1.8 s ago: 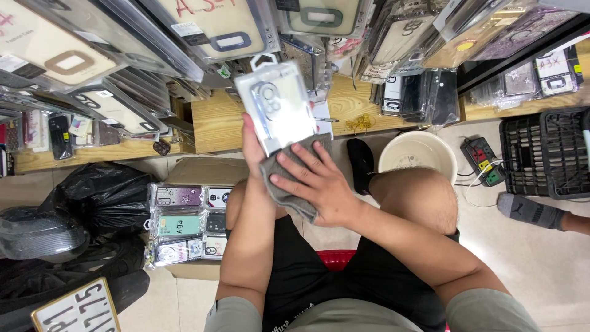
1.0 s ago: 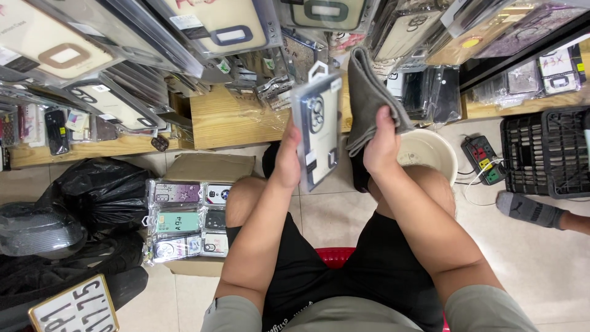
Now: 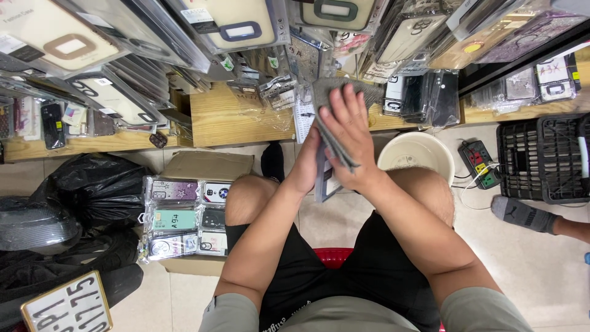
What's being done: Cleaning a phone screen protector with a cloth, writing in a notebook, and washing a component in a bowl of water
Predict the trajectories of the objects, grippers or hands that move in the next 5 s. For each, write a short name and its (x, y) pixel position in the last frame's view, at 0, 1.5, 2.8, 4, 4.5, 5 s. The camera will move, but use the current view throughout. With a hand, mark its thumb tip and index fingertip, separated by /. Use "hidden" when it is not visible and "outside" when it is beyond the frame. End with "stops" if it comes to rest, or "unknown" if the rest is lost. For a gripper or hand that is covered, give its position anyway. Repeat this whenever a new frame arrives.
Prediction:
boxed clear phone case with blue trim: (324, 161) (308, 162) (315, 152) (301, 137) (306, 152) (301, 134)
gray cloth: (339, 115) (309, 131) (317, 123) (366, 123) (316, 135) (315, 185)
left hand: (319, 128)/(336, 103) (303, 121)/(312, 110) (321, 126)/(306, 96) (269, 96)/(312, 94) (284, 110)/(322, 103) (267, 104)/(309, 91)
right hand: (325, 153)/(319, 108) (311, 171)/(298, 129) (320, 147)/(307, 115) (371, 116)/(381, 115) (297, 177)/(290, 129) (303, 223)/(287, 190)

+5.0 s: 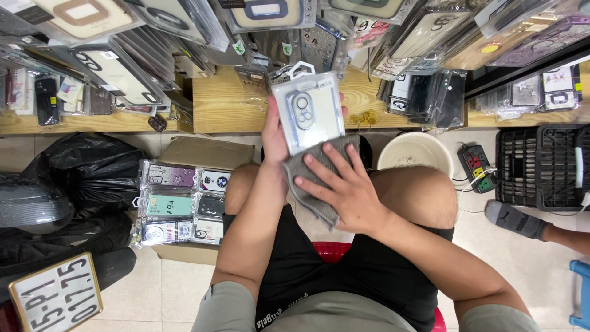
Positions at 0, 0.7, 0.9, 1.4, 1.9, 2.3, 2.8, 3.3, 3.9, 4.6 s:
boxed clear phone case with blue trim: (312, 124) (302, 124) (308, 124) (309, 122) (297, 128) (316, 135) (322, 169) (327, 153) (297, 109) (341, 133)
gray cloth: (323, 177) (377, 160) (380, 160) (399, 149) (355, 141) (370, 142) (377, 169) (354, 170) (364, 176) (383, 142)
left hand: (280, 91)/(323, 81) (255, 107)/(296, 96) (263, 107)/(302, 98) (242, 101)/(277, 95) (250, 112)/(277, 101) (304, 104)/(311, 103) (315, 122)/(329, 106) (317, 113)/(329, 104) (260, 94)/(273, 83) (353, 186)/(337, 100)
right hand: (309, 214)/(295, 180) (397, 154)/(393, 148) (402, 146)/(411, 141) (396, 171)/(404, 146) (346, 163)/(352, 131) (388, 152)/(387, 151) (398, 171)/(382, 154) (355, 211)/(345, 165) (379, 190)/(355, 167) (413, 135)/(407, 131)

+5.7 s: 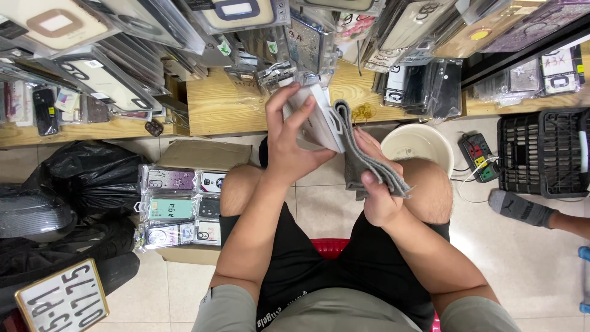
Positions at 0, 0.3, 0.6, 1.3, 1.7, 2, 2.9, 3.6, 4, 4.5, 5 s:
boxed clear phone case with blue trim: (319, 118) (307, 105) (311, 111) (309, 108) (310, 132) (305, 149) (289, 123) (302, 119) (326, 115) (348, 101) (334, 106)
gray cloth: (367, 157) (376, 154) (364, 148) (367, 155) (378, 133) (380, 127) (363, 71) (351, 80) stops
left hand: (337, 138)/(313, 98) (327, 120)/(297, 83) (336, 125)/(325, 96) (329, 122)/(305, 85) (270, 105)/(321, 86) (280, 105)/(293, 108) (251, 89)/(260, 91) (269, 92)/(275, 92) (296, 93)/(293, 90) (269, 131)/(271, 126) (273, 132)/(274, 118)
right hand: (365, 174)/(357, 138) (395, 161)/(397, 145) (356, 148)/(355, 122) (365, 153)/(360, 138) (398, 123)/(396, 121) (403, 111)/(400, 108) (375, 49)/(383, 51) (379, 58)/(397, 59) (344, 107)/(339, 106) (366, 95)/(363, 97) (350, 99)/(346, 103)

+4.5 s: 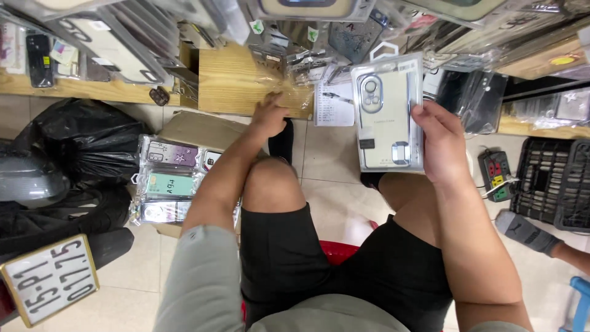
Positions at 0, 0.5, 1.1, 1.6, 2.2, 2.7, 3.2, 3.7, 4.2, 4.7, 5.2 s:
boxed clear phone case with blue trim: (389, 114) (375, 120) (390, 131) (404, 153) (393, 181) (388, 169) (405, 160) (496, 177) (540, 94) (500, 98) (467, 93)
clear plastic sleeve: (288, 88) (292, 86) (336, 176) (387, 204) (367, 238) (406, 261) (341, 159) (410, 244) (432, 272) (494, 306) (427, 278)
left hand: (286, 123)/(289, 117) (290, 122)/(292, 107) (278, 109)/(272, 97) (300, 118)/(304, 105) (309, 118)/(315, 140) (316, 124)/(319, 148) (303, 109)/(302, 114) (322, 131)/(324, 136) (339, 140)/(353, 124) (347, 143)/(351, 142) (340, 135)/(348, 113)
right hand: (413, 112)/(407, 113) (395, 115)/(389, 119) (416, 122)/(405, 110) (435, 140)/(427, 110) (412, 152)/(392, 132) (405, 144)/(386, 110) (427, 141)/(411, 100) (489, 152)/(455, 135) (514, 128)/(488, 118) (473, 128)/(451, 125) (452, 122)/(433, 126)

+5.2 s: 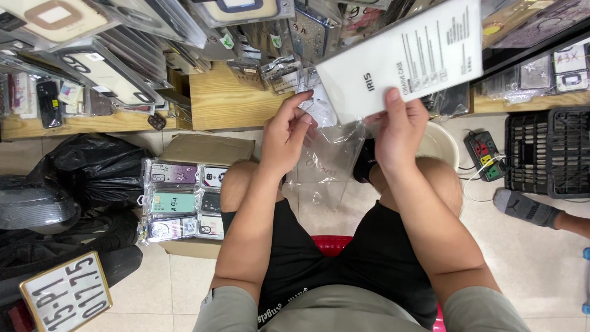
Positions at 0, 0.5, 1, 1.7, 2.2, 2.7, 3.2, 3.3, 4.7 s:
boxed clear phone case with blue trim: (403, 60) (410, 59) (391, 70) (403, 69) (415, 73) (430, 65) (397, 86) (393, 86) (381, 86)
clear plastic sleeve: (327, 161) (319, 152) (313, 150) (314, 149) (320, 154) (332, 147) (327, 150) (327, 151) (337, 162)
left hand: (306, 116)/(309, 95) (299, 110)/(302, 110) (301, 110)/(302, 111) (301, 115)/(307, 116) (313, 127)/(312, 118) (316, 137)/(318, 137) (321, 144)/(317, 142) (323, 144)/(318, 142) (320, 141)/(314, 135)
right hand: (396, 87)/(383, 94) (408, 85)/(399, 94) (386, 96)/(384, 98) (397, 92)/(394, 96) (408, 97)/(403, 93) (404, 100)/(407, 77) (387, 115)/(386, 97) (381, 116)/(380, 98) (382, 112)/(375, 101)

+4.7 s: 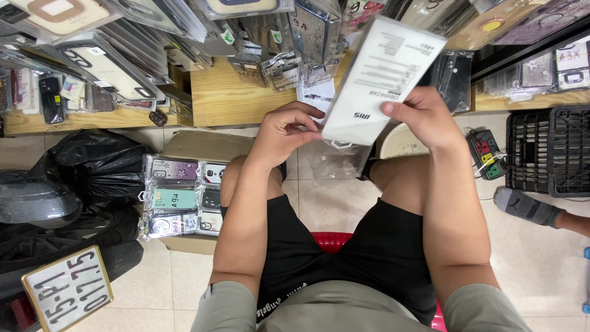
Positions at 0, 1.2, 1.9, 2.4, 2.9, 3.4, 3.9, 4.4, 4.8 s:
boxed clear phone case with blue trim: (383, 81) (331, 112) (348, 130) (305, 99) (295, 91) (263, 95) (264, 93) (262, 95) (268, 102)
clear plastic sleeve: (337, 157) (329, 128) (348, 130) (308, 105) (297, 97) (265, 102) (267, 101) (265, 102) (271, 108)
pen: (318, 97) (318, 97) (318, 97) (318, 97) (318, 97) (318, 97) (318, 97) (328, 115) (319, 129)
left hand: (321, 136)/(315, 129) (312, 127)/(286, 94) (289, 95)/(289, 86) (298, 102)/(258, 67) (290, 102)/(249, 68) (254, 99)/(222, 73) (252, 101)/(221, 74) (252, 103)/(221, 76) (253, 108)/(224, 83)
right hand: (384, 107)/(377, 96) (351, 128)/(364, 83) (358, 112)/(357, 102) (361, 137)/(359, 119) (322, 146)/(325, 94) (329, 122)/(332, 108) (329, 110)/(327, 99) (327, 131)/(333, 127) (327, 108)/(331, 119)

